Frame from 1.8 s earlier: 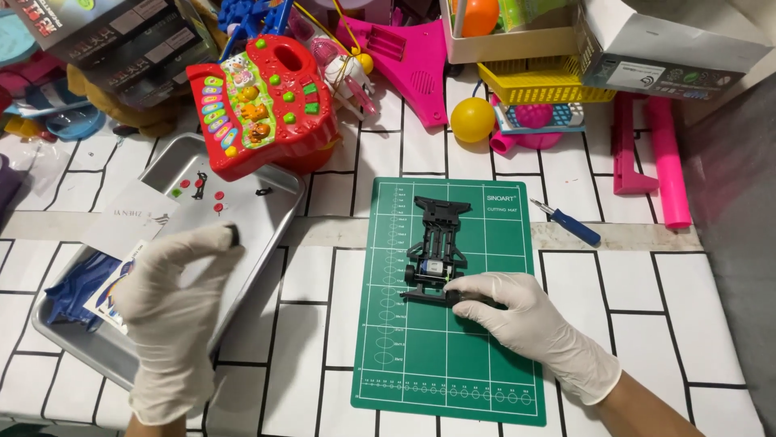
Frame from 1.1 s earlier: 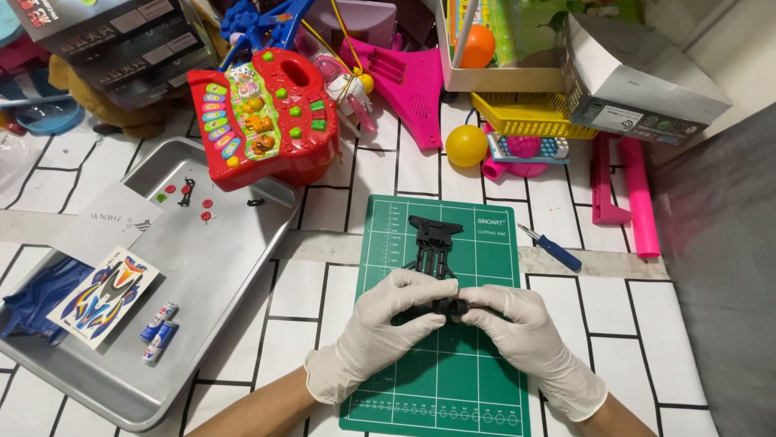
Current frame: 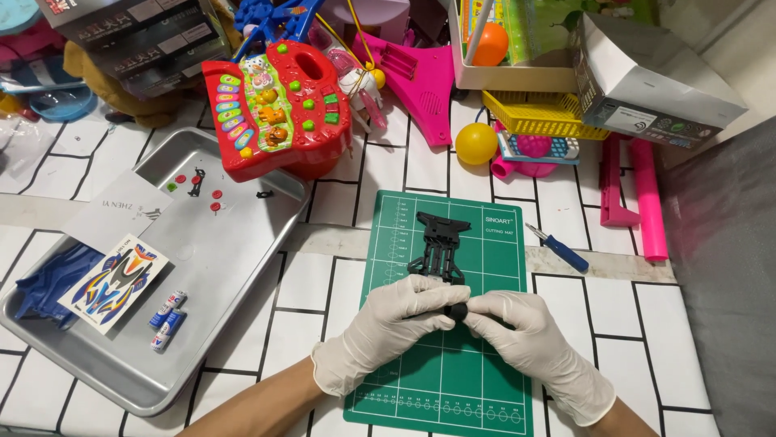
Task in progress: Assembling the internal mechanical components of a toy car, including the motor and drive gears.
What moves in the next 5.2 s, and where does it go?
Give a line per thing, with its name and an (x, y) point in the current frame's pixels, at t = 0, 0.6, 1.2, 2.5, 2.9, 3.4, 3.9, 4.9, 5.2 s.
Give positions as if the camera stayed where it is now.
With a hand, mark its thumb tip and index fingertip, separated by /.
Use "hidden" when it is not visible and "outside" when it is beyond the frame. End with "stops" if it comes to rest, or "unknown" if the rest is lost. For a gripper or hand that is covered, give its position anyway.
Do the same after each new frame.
black wheel with tire: (457, 311) (456, 316) (453, 319) (450, 319) stops
left hand: (452, 326)/(463, 294) (450, 333)/(461, 299) (450, 339)/(459, 302) (445, 333)/(457, 301) (445, 337)/(452, 303) (441, 334)/(454, 308) (442, 335)/(452, 303) (439, 332)/(444, 314) (441, 331)/(446, 310)

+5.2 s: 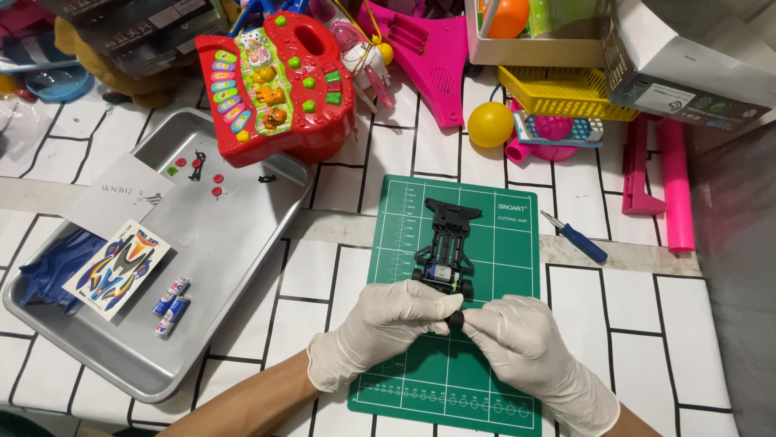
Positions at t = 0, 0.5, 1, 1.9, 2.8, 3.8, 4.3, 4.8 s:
black wheel with tire: (455, 319) (453, 320) (453, 321) (457, 323) (440, 311) (496, 305) (493, 306) hidden
thin metal axle: hidden hidden hidden (479, 304) (466, 309) (508, 281) (500, 285) (500, 258)
colorful decal sticker sheet: (116, 269) (116, 269) (116, 269) (116, 269) (116, 269) (118, 273) (104, 246) (123, 233)
blue toy car body shell: (56, 271) (56, 271) (56, 271) (56, 271) (56, 271) (56, 271) (45, 279) (70, 287)
left hand: (448, 325)/(453, 304) (441, 330)/(442, 312) (442, 330)/(444, 310) (448, 336)/(466, 305) (439, 327)/(443, 299) (148, 309)/(161, 307) (112, 299)/(139, 280) (161, 273)/(148, 266)
right hand: (464, 322)/(463, 317) (462, 322)/(462, 316) (462, 321)/(462, 317) (464, 324)/(469, 326) (480, 316)/(487, 299) (498, 292)/(492, 290) (493, 295)/(486, 292) (509, 270)/(507, 263)

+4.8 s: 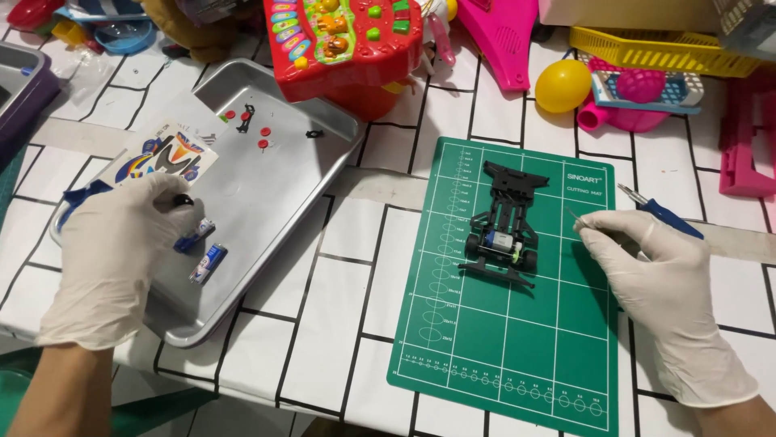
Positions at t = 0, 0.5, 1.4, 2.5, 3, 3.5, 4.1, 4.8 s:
black toy car chassis with motor: (506, 225) (506, 225) (502, 273) (499, 282) (500, 283) (501, 288) stops
thin metal axle: (572, 216) (556, 202) (549, 230) (540, 242) (542, 245) hidden hidden hidden
left hand: (199, 211)/(186, 204) (455, 265)/(486, 203) (479, 231)/(490, 206) (486, 242)/(497, 217) (485, 244)/(498, 221) (486, 247)/(498, 230) (488, 250)/(501, 230) (477, 248)/(499, 219)
right hand: (583, 231)/(582, 222) (577, 211)/(570, 204) (576, 241)/(568, 231) (553, 254)/(550, 238) (551, 261)/(553, 236) stops

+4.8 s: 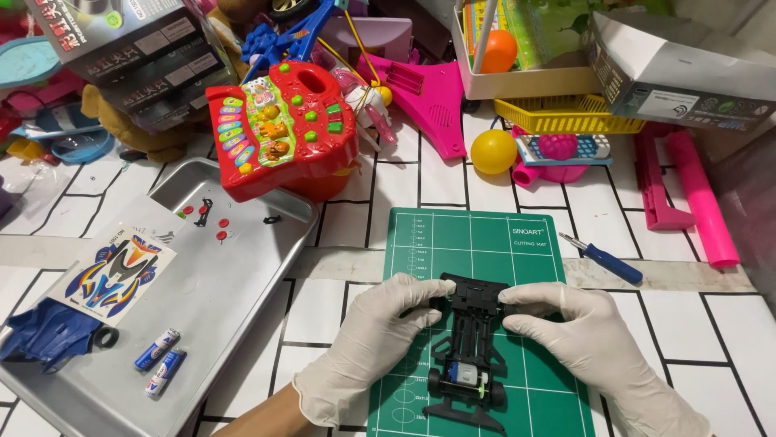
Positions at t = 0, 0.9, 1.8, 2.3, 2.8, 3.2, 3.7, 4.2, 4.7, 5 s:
black wheel with tire: (509, 310) (507, 313) (506, 312) (505, 314) (504, 319) (504, 317) (504, 318) (503, 323) stops
left hand: (435, 316)/(450, 285) (443, 325)/(443, 298) (442, 322)/(443, 296) (440, 319)/(439, 292) (441, 322)/(440, 296) (443, 319)/(438, 289) (444, 319)/(441, 290) (447, 326)/(440, 296) (445, 332)/(436, 308) (443, 333)/(435, 313)
right hand: (508, 323)/(505, 298) (504, 325)/(500, 303) (503, 326)/(497, 302) (506, 327)/(502, 303) (504, 333)/(502, 307) (503, 333)/(502, 304) (506, 330)/(504, 307) (503, 338)/(503, 313) stops

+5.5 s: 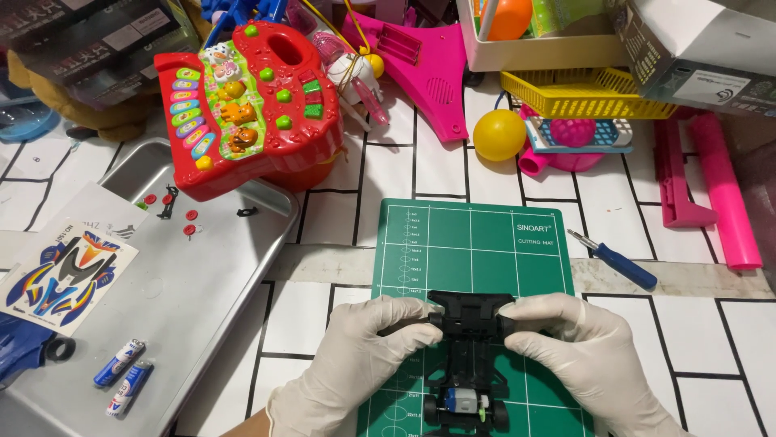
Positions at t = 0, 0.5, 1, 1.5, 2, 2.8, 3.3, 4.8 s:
small black wheel hub: (435, 319) (436, 318) (436, 323) (435, 326) (433, 332) (434, 336) (437, 339) (439, 321)
left hand: (436, 335)/(431, 313) (435, 331)/(433, 322) (436, 342)/(437, 312) (433, 351)/(433, 316) (405, 336)/(421, 320) (411, 337)/(425, 322) (419, 354)/(428, 330) (439, 340)/(442, 313)

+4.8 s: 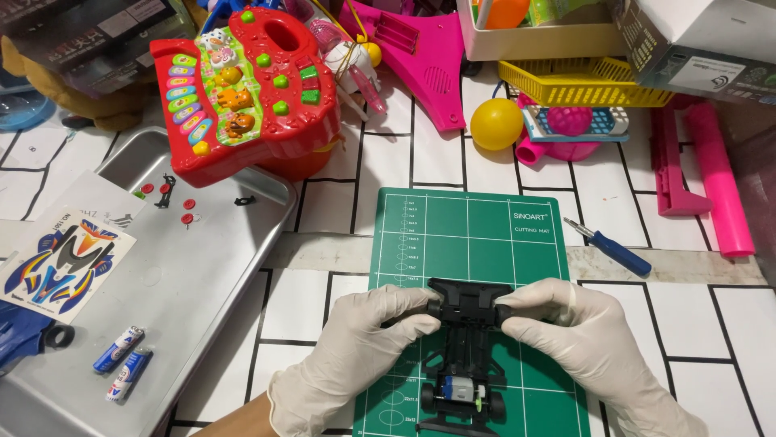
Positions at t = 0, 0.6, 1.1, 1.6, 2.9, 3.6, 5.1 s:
black toy car chassis with motor: (466, 354) (464, 352) (466, 352) (475, 358) (526, 361) (508, 338) (510, 357)
black wheel with tire: (503, 314) (501, 310) (500, 307) (517, 321) (561, 318) (550, 296) (546, 315)
small black wheel hub: (434, 308) (434, 306) (434, 307) (446, 315) (493, 324) (479, 289) hidden
black rubber tire ring: (59, 336) (59, 336) (59, 336) (59, 336) (56, 329) (383, 366) (469, 315)
left hand: (434, 326)/(437, 300) (434, 323)/(436, 293) (438, 328)/(435, 296) (448, 335)/(445, 304) (78, 343)/(60, 333) (391, 390)/(405, 325) (468, 334)/(468, 296)
right hand: (505, 326)/(506, 304) (503, 326)/(502, 301) (505, 320)/(519, 295) (498, 337)/(497, 249) (505, 336)/(511, 272) (491, 303)/(512, 240) (483, 325)/(504, 234)

